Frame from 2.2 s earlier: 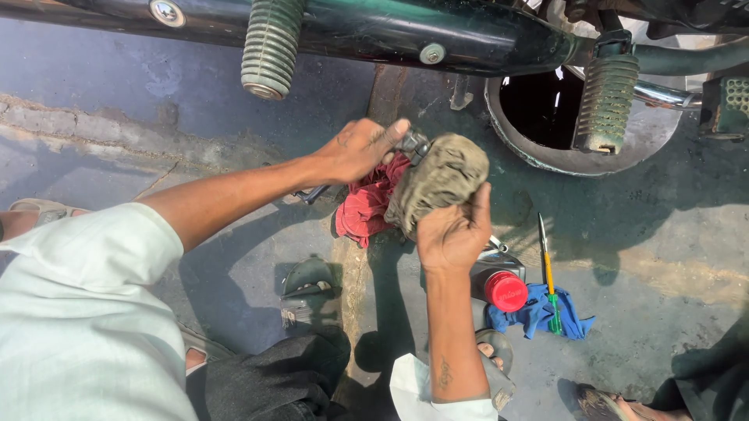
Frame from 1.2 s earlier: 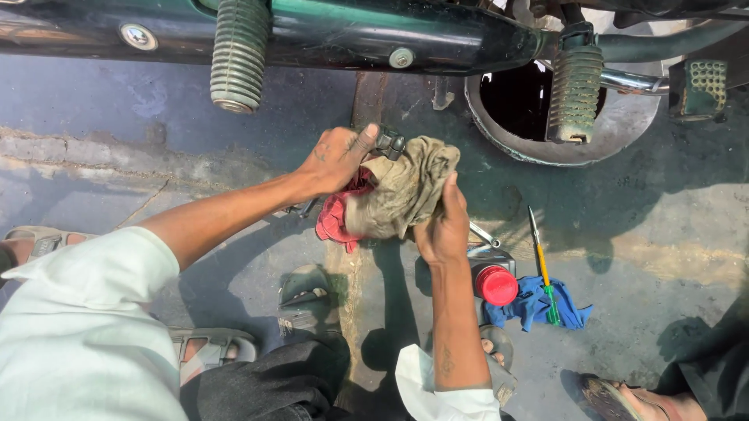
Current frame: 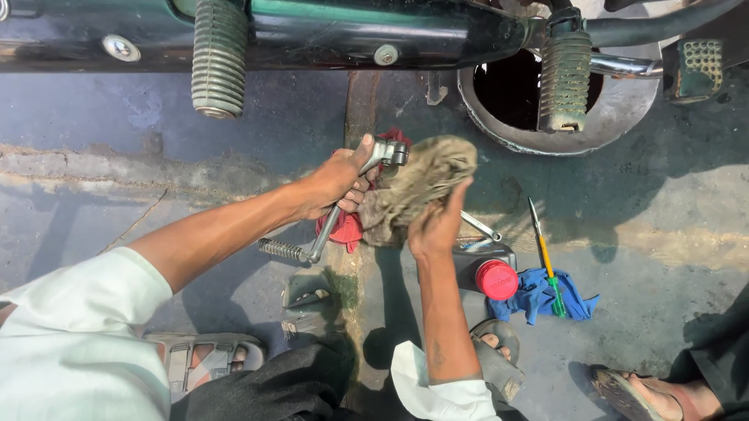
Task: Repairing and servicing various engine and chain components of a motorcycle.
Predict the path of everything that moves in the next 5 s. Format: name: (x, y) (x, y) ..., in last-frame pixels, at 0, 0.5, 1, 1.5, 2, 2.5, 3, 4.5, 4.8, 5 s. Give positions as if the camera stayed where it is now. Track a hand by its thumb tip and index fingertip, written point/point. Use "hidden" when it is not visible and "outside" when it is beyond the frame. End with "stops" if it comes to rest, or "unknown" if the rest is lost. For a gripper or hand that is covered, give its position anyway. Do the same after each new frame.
metal kick-start lever: (345, 193) (363, 210) (350, 198) (338, 200) (299, 183) (301, 186) (301, 157) (288, 144) stops
dirty khaki rag: (419, 187) (398, 184) (411, 193) (366, 217) (313, 250) (313, 250) (313, 250) (407, 172) (411, 171) (416, 204)
red cloth: (357, 205) (357, 205) (357, 205) (357, 205) (376, 189) (281, 223) stops
small black rubber seal: hidden hidden hidden hidden hidden hidden hidden (366, 115) (424, 81) hidden
left hand: (373, 136)/(368, 180) (396, 153)/(397, 180) (378, 140)/(373, 201) (364, 152)/(354, 202) (333, 121)/(325, 163) (355, 162)/(331, 183) (308, 171)/(302, 163) (384, 125)/(420, 138) (466, 107)/(475, 108) (491, 167)/(504, 160)
right hand: (462, 182)/(439, 158) (428, 175)/(409, 161) (436, 180)/(427, 161) (372, 180)/(369, 178) (371, 231)/(378, 201) (339, 232)/(338, 226) (388, 201)/(391, 197) (509, 171)/(465, 146) (512, 172)/(481, 139) (496, 146)/(491, 114)

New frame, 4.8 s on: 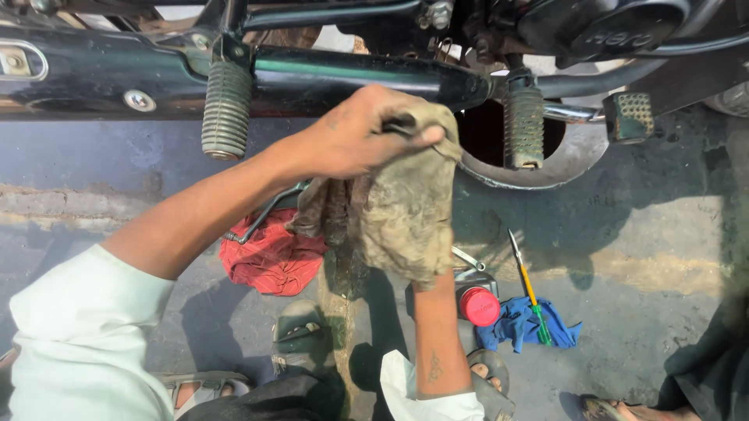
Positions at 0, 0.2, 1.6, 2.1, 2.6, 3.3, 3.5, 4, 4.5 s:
dirty khaki rag: (392, 199) (398, 228) (447, 64) (448, 65) (428, 82) (408, 69) (414, 69) (448, 62) (439, 72)
left hand: (437, 143)/(446, 143) (464, 193)/(475, 187) (397, 125)/(394, 113) (387, 143)/(376, 143) (365, 147)/(353, 137) (359, 150)/(348, 141) (364, 147)/(351, 127) (350, 128)/(334, 135) (394, 124)/(367, 131)
right hand: (484, 197)/(455, 168) (468, 175)/(462, 147) (462, 59)/(476, 52) (446, 53)/(466, 41) (465, 69)/(470, 65) (421, 56)/(426, 79) (428, 73)/(434, 91) (483, 68)/(503, 46) (452, 77)/(469, 64)

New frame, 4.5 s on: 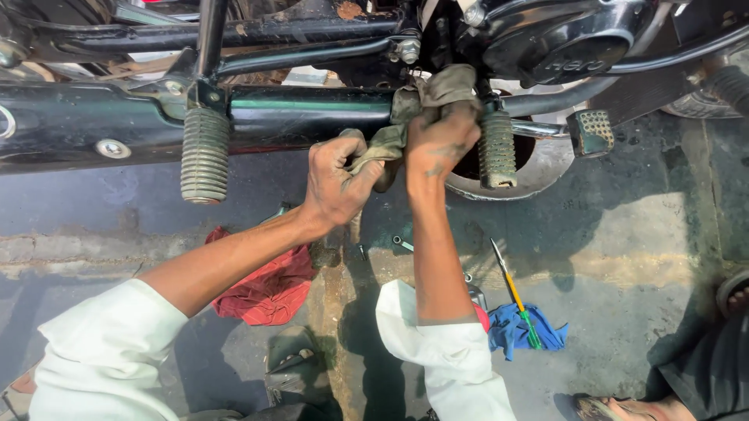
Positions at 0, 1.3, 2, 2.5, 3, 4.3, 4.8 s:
dirty khaki rag: (415, 111) (394, 90) (401, 114) (411, 114) (395, 106) (389, 109) (371, 109)
left hand: (376, 161)/(349, 169) (340, 158)/(319, 167) (343, 156)/(323, 164) (348, 158)/(333, 171) (344, 151)/(328, 164) (333, 150)/(320, 167) (324, 148)/(299, 165)
right hand: (428, 107)/(444, 94) (391, 91)/(410, 84) (394, 96)/(413, 84) (403, 103)/(431, 97) (386, 110)/(415, 99) (386, 99)/(415, 103) (386, 70)/(385, 81)

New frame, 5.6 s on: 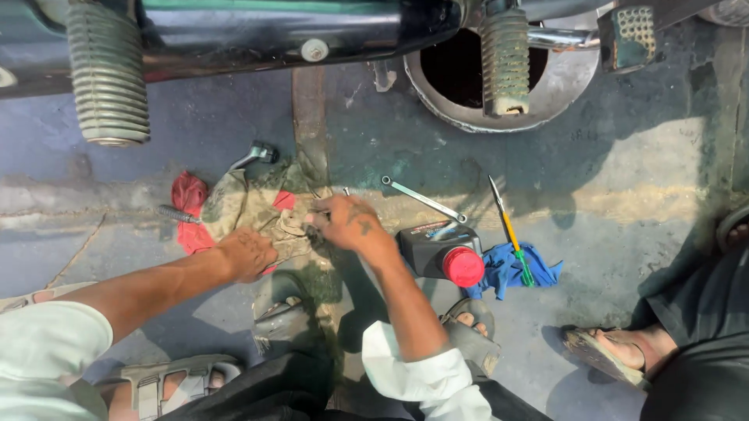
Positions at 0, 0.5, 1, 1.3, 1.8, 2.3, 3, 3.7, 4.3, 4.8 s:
dirty khaki rag: (258, 210) (277, 235) stops
green and yellow screwdriver: (510, 232) (504, 219) (524, 204) (553, 189) (515, 88) (494, 59) (624, 140) (500, 108) (428, 63) (373, 54)
left hand: (258, 269)/(257, 259) (306, 229)/(317, 216) (479, 138)/(468, 122) (483, 65)/(454, 94) outside outside/(471, 15) (520, 50)/(480, 53) (449, 25)/outside (452, 28)/outside (489, 144)/(506, 113)
right hand: (305, 218)/(315, 199) (501, 231)/(505, 230) (527, 225)/(531, 214) (586, 246)/(576, 190) (545, 149)/(554, 102) (534, 136)/(537, 87) (568, 144)/(571, 109) (500, 133)/(498, 91) (430, 130)/(441, 95) (363, 116)/(417, 69)

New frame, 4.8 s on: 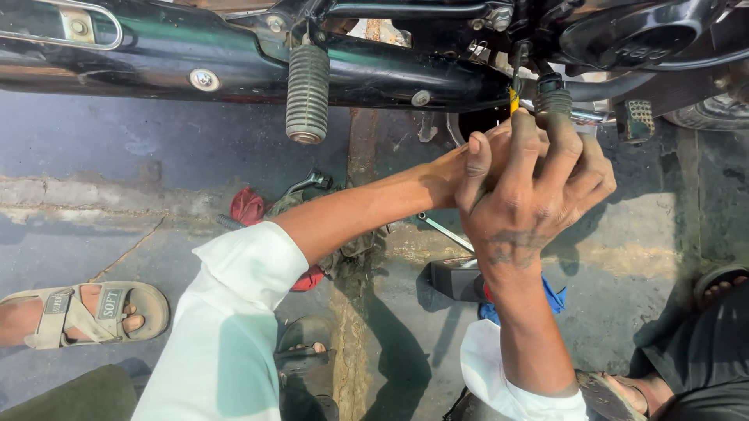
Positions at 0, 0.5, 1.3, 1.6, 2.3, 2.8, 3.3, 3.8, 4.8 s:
metal kick-start lever: (298, 187) (298, 187) (298, 187) (298, 187) (298, 187) (298, 187) (298, 187) (298, 187) (281, 208)
green and yellow screwdriver: (514, 105) (501, 132) (499, 123) (513, 113) (522, 138) (546, 118) (557, 117) (581, 109) (568, 110)
left hand: (544, 184)/(556, 164) (535, 186)/(497, 182) (494, 185)/(471, 173) (514, 171)/(502, 162) (523, 147)/(544, 96) (522, 68)/(511, 57) (534, 74)/(516, 56) (599, 151)/(617, 93) (590, 184)/(602, 166)
right hand: (486, 144)/(521, 121) (475, 233)/(472, 228) (420, 169)/(434, 184) (486, 150)/(505, 142) (509, 156)/(550, 143) (571, 157)/(586, 155) (578, 158)/(591, 154) (669, 113)/(657, 110) (312, 199)/(304, 178)

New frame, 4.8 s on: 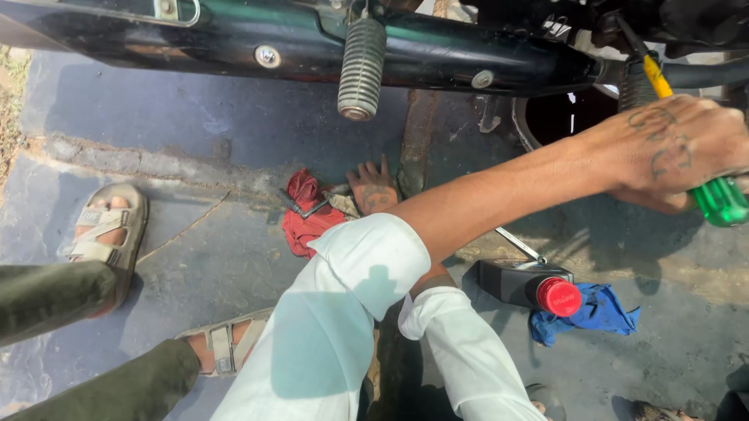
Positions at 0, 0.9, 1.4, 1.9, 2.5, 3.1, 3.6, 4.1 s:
metal kick-start lever: (328, 199) (421, 219) (545, 245) (602, 301) outside outside outside outside
green and yellow screwdriver: (665, 94) (698, 50) (697, 37) (698, 41) (692, 63) (693, 68) (693, 63) (609, 87)
left hand: (689, 184)/(708, 162) outside outside outside outside outside outside (649, 146)/(649, 130)
right hand: (359, 189)/(351, 169) (413, 227)/(420, 205) (582, 210)/(553, 175) (610, 244)/(595, 207) outside/(694, 196) outside/(674, 210) outside outside

